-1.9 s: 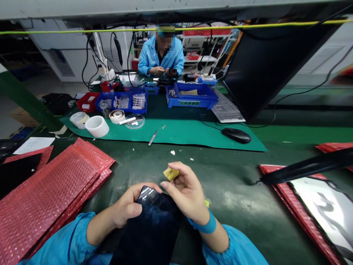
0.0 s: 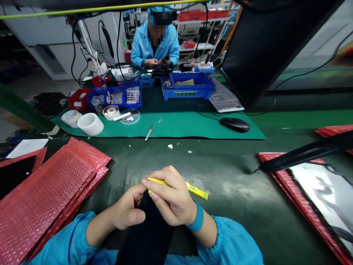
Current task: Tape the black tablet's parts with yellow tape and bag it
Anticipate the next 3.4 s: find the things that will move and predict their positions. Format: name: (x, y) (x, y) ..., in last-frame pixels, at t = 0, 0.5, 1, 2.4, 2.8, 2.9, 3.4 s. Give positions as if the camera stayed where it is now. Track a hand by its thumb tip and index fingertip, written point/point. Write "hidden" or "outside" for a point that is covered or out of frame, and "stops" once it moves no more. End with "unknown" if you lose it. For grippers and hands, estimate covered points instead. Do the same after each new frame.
small flat yellow tape piece: (156, 185) (152, 188) (154, 190) (147, 192) (151, 188) (156, 184) (174, 170)
left hand: (144, 217)/(166, 195) (144, 224)/(166, 198) (144, 224)/(166, 198) (148, 221)/(169, 200) (149, 218)/(166, 199) (148, 220)/(167, 202) (149, 223)/(165, 199)
right hand: (154, 194)/(142, 182) (148, 201)/(138, 189) (153, 198)/(142, 184) (146, 204)/(136, 190) (151, 196)/(140, 184) (155, 193)/(144, 187) (166, 167)/(170, 171)

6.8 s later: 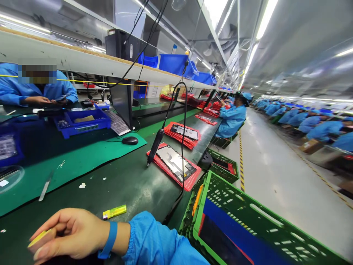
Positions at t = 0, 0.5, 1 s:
small flat yellow tape piece: (42, 239) (39, 251) hidden
right hand: outside/(30, 244) (32, 260)/(28, 251) (28, 259)/outside

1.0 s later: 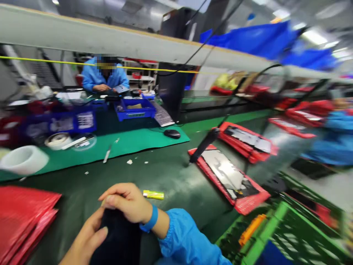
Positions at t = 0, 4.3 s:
right hand: (104, 201)/(98, 203) (97, 204)/(91, 206)

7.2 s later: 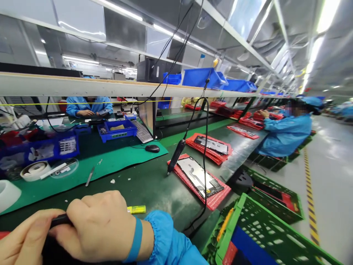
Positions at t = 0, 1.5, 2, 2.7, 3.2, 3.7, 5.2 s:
black tablet: (61, 247) hidden hidden (75, 235) (74, 236) (75, 237) (56, 250)
right hand: (37, 241)/(79, 220) (41, 247)/(42, 239) (50, 250)/(47, 241) (70, 221)/(51, 229) (68, 224)/(62, 230) (64, 227)/(64, 231) (69, 217)/(43, 217)

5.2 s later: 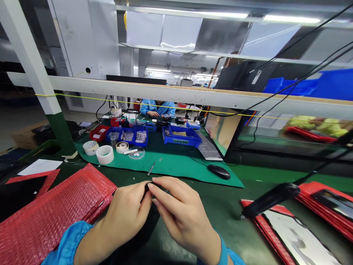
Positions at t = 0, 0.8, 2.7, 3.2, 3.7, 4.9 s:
black tablet: (148, 217) (147, 219) (152, 211) (152, 212) (150, 220) (165, 237)
right hand: (160, 199)/(148, 188) (160, 198)/(149, 189) (156, 190)/(155, 190) (150, 200)/(152, 184) (149, 200)/(162, 200) (161, 202)/(172, 212)

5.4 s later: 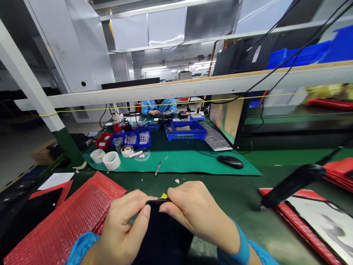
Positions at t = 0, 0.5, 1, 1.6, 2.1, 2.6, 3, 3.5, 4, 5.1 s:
black tablet: (163, 237) (160, 232) (163, 213) (164, 210) (165, 208) (164, 210) (164, 210) (157, 213) (162, 234) (152, 216)
left hand: (147, 205)/(162, 205) (147, 204)/(161, 201) (153, 204)/(164, 201) (156, 207)/(168, 206) (158, 208)/(166, 212) (159, 208)/(167, 211) (158, 207)/(165, 214) (150, 198)/(160, 197) (153, 200)/(162, 212) unknown
right hand: (161, 206)/(177, 211) (160, 205)/(178, 209) (167, 201)/(157, 187) (167, 205)/(155, 201) (163, 207)/(155, 204) (167, 205)/(156, 205) (165, 204)/(155, 205) (163, 198)/(152, 188) (159, 199)/(158, 203) (145, 199)/(160, 200)

